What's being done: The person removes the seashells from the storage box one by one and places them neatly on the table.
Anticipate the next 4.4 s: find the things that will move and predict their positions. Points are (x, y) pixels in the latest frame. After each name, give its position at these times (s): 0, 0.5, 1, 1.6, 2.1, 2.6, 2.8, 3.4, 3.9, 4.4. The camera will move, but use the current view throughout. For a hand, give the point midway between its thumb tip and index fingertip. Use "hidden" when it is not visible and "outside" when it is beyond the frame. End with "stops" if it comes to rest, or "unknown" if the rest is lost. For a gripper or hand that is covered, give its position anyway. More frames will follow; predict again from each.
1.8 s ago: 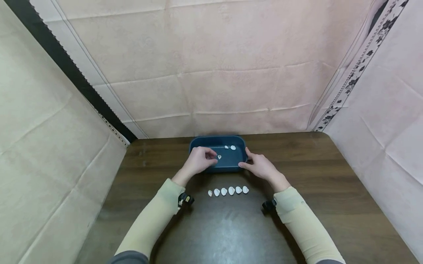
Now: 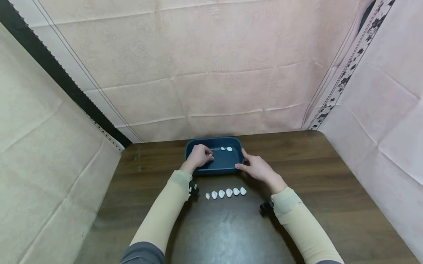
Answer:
small white seashell: hidden hidden (202, 159) (197, 167) (195, 179) (196, 187) (198, 193) (201, 197) stops
left hand: (212, 157) (208, 152) (203, 157) (199, 169) (197, 181) (198, 189) (200, 196) (203, 200) stops

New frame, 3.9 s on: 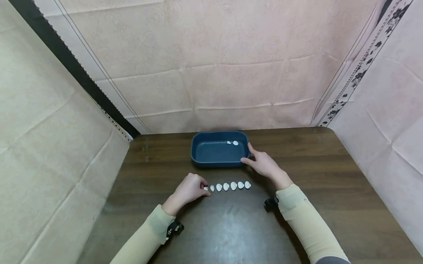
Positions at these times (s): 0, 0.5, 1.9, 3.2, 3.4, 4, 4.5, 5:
left hand: (208, 191) (208, 190) (222, 146) (225, 146) (226, 144) (226, 147) (226, 143) (215, 146)

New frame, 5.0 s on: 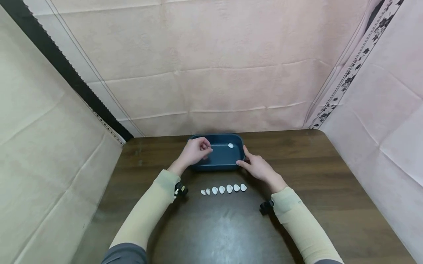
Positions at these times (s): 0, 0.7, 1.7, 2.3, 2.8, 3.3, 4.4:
tiny white seashell: hidden hidden (194, 180) (195, 189) stops
left hand: (210, 149) (197, 171) (194, 182) (193, 192) (195, 196) (194, 193) (197, 193)

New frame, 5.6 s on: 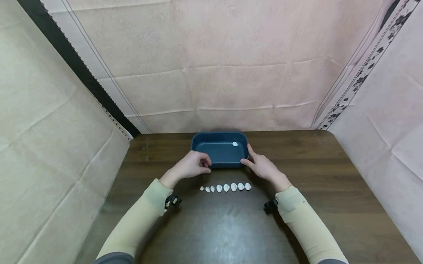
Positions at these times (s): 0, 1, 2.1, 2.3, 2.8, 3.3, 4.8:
rounded white seashell: (235, 144) (235, 144) (238, 146) (238, 146) (237, 148) (231, 140) (189, 187)
left hand: (209, 168) (234, 145) (237, 147) (238, 145) (236, 149) (231, 143) (189, 188)

